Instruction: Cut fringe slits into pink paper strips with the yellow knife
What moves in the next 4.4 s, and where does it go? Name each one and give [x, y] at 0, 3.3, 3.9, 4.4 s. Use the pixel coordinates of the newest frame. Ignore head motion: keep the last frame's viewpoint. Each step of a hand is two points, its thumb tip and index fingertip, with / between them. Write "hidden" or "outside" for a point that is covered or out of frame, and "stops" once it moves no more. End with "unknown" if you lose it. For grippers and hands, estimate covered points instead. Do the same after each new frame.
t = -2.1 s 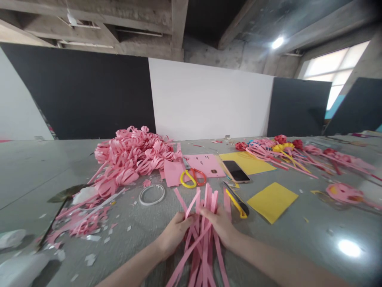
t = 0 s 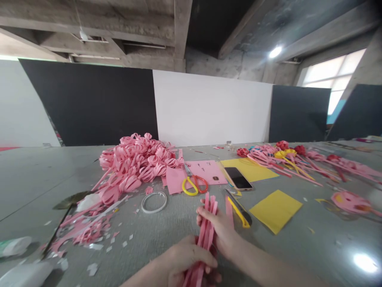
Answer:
bundle of long pink paper strips: [204, 242] [129, 232] [146, 255] [138, 255]
left hand: [218, 265]/[210, 250] [155, 195]/[154, 197] [166, 239]/[159, 246] unknown
right hand: [200, 208]/[201, 202] outside [161, 210]/[159, 208] [160, 202]/[159, 206]

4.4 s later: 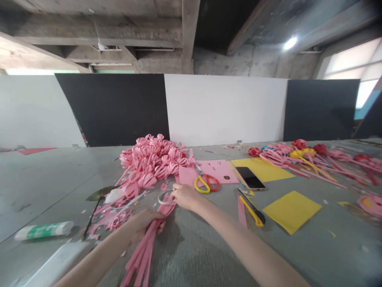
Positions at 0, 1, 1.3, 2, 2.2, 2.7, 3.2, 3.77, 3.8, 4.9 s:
bundle of long pink paper strips: [159, 242] [145, 240] stops
single folded pink paper strip: [242, 216] [245, 222] [221, 237] [200, 246] [211, 239] [214, 235] stops
right hand: [175, 197]/[174, 201] [252, 207]/[248, 201] [255, 209]/[249, 200] [226, 240]/[216, 240] [229, 231]/[221, 234] [222, 240]/[219, 241] [222, 238]/[223, 242] [225, 232]/[230, 237] stops

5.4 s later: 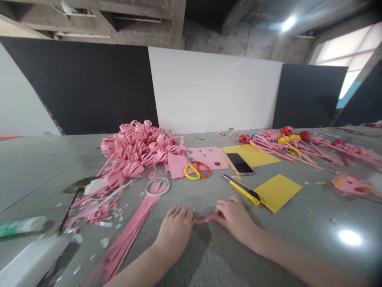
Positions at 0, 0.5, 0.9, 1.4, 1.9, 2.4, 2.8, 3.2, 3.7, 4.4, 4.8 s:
left hand: [191, 217]/[191, 222] [192, 219]/[193, 222] [202, 235]/[206, 228] [207, 243]/[206, 228] [208, 242]/[209, 223] [212, 253]/[214, 222] [212, 252]/[212, 222] [212, 251]/[212, 221] [211, 253]/[219, 228] stops
right hand: [211, 217]/[219, 219] [211, 214]/[219, 218] [211, 212]/[219, 219] [217, 215]/[225, 219] [215, 217]/[225, 218] [214, 215]/[217, 218] [215, 215]/[218, 218] [214, 215]/[223, 217] [217, 215]/[224, 218] [220, 217]/[232, 216] [226, 217]/[237, 209]

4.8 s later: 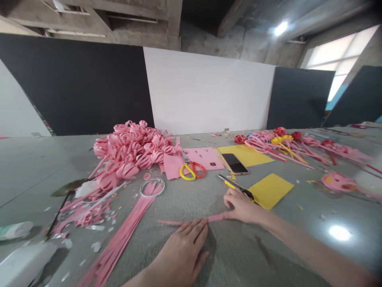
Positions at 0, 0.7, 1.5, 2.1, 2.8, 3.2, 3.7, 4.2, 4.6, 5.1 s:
single folded pink paper strip: [198, 221] [197, 222] [198, 219] [199, 220] [198, 220] [198, 220] [199, 221] [199, 221] [200, 220] [202, 214]
left hand: [206, 252]/[213, 228] [205, 254]/[214, 228] [185, 218]/[190, 225] [190, 218]/[191, 227] [188, 217]/[185, 224] [187, 219]/[183, 223] [185, 219]/[176, 220] [178, 226]/[168, 218] [177, 229]/[180, 210] [219, 262]/[205, 220]
right hand: [221, 217]/[231, 209] [235, 211]/[232, 210] [219, 215]/[219, 219] [205, 217]/[208, 222] [205, 218]/[208, 217] [205, 217]/[208, 215] [206, 217]/[208, 216] [206, 217]/[208, 214] [206, 217]/[207, 217] [207, 213]/[204, 215]

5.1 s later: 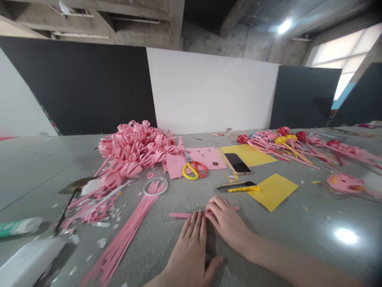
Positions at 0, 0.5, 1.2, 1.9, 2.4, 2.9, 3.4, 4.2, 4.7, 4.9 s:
left hand: [222, 260]/[208, 219] [219, 263]/[204, 225] [214, 260]/[187, 230] [204, 249]/[185, 222] [186, 216]/[191, 220] [189, 216]/[192, 218] [191, 218]/[197, 219] [188, 217]/[192, 216] [175, 217]/[176, 216] [177, 215]/[175, 212]
right hand: [209, 212]/[207, 214] [209, 234]/[201, 212] [209, 236]/[200, 212] [209, 236]/[200, 217] [210, 231]/[199, 221] [209, 231]/[197, 221] [206, 232]/[199, 226] [206, 232]/[199, 225] [206, 233]/[195, 220] [206, 232]/[196, 221]

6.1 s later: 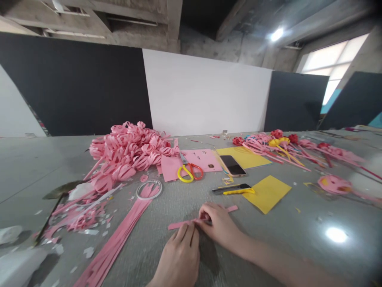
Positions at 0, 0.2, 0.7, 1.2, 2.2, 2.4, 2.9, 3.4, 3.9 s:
single folded pink paper strip: [201, 221] [202, 220] [202, 218] [201, 218] [202, 218] [202, 218] [199, 218] [189, 222] [189, 222]
left hand: [193, 245]/[200, 229] [193, 244]/[200, 230] [193, 244]/[200, 231] [199, 244]/[206, 225] [199, 243]/[206, 224] [199, 243]/[206, 225] [197, 242]/[203, 227] [202, 250]/[212, 227] [202, 251]/[212, 228]
right hand: [199, 220]/[202, 221] [202, 219]/[203, 218] [210, 218]/[208, 212] [202, 218]/[208, 212] [224, 215]/[221, 209] [228, 214]/[224, 208] [224, 214]/[221, 212] [214, 214]/[211, 214] [210, 217]/[212, 213]

